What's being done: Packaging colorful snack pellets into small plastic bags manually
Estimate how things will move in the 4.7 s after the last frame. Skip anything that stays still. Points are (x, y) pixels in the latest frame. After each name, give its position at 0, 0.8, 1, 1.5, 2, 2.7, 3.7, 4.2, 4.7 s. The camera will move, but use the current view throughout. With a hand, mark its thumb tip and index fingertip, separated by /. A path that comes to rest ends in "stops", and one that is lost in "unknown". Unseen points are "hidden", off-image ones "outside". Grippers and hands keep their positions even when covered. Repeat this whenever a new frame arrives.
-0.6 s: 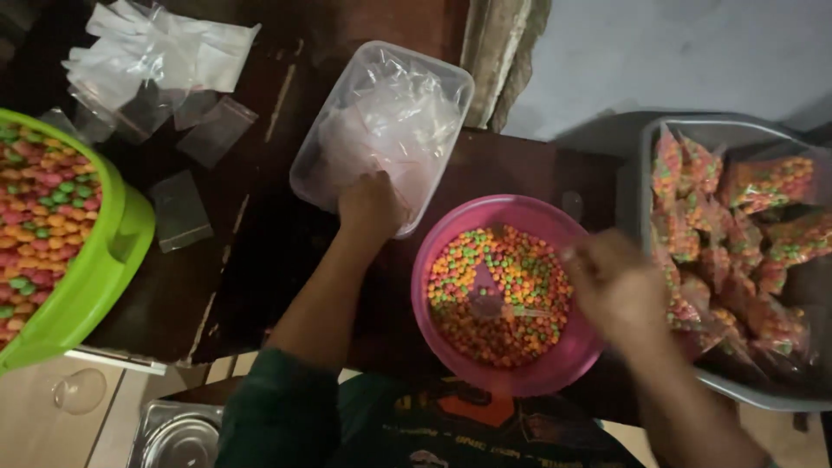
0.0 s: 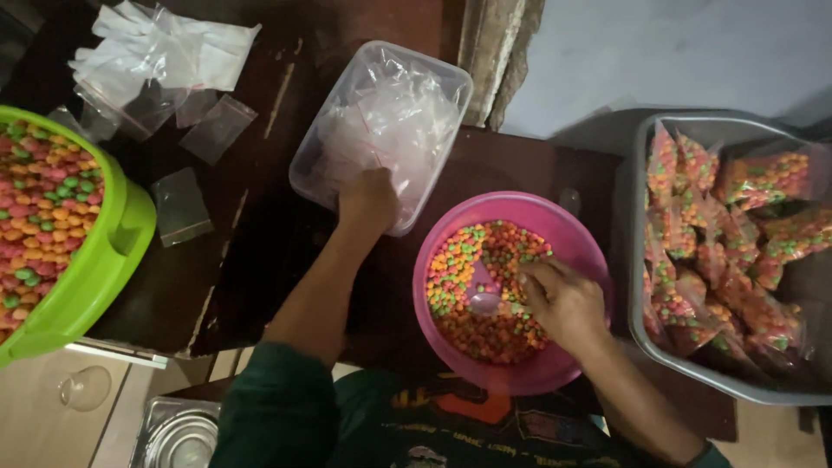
small clear zip bag: (373, 166) (498, 219) (507, 254) (497, 291) (498, 290) (498, 296) (466, 264) stops
clear plastic spoon: (497, 304) (497, 304) (497, 304) hidden hidden hidden (491, 312) (524, 291) (513, 293)
left hand: (392, 196)/(385, 187) (509, 269)/(513, 254) (488, 263)/(463, 218) (502, 278)/(498, 281) (502, 284)/(497, 277) (498, 299)/(516, 256) (492, 275)/(476, 241) (489, 272)/(475, 238) (491, 274)/(480, 230)
right hand: (521, 275)/(516, 273) (517, 256)/(510, 250) (533, 258)/(536, 273) (511, 289)/(508, 280) (505, 291)/(502, 287) (486, 312)/(483, 299) (514, 307)/(527, 299) (571, 291)/(560, 286) (526, 288)/(532, 281)

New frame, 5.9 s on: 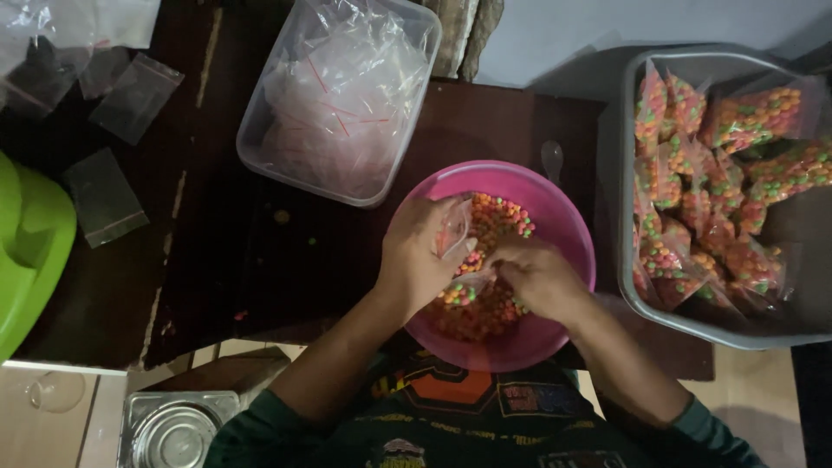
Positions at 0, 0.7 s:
small clear zip bag: (452, 230) (470, 245)
clear plastic spoon: (473, 282) (481, 252)
left hand: (476, 238)/(459, 202) (466, 254)/(467, 223)
right hand: (501, 264)/(485, 268) (508, 248)/(489, 248)

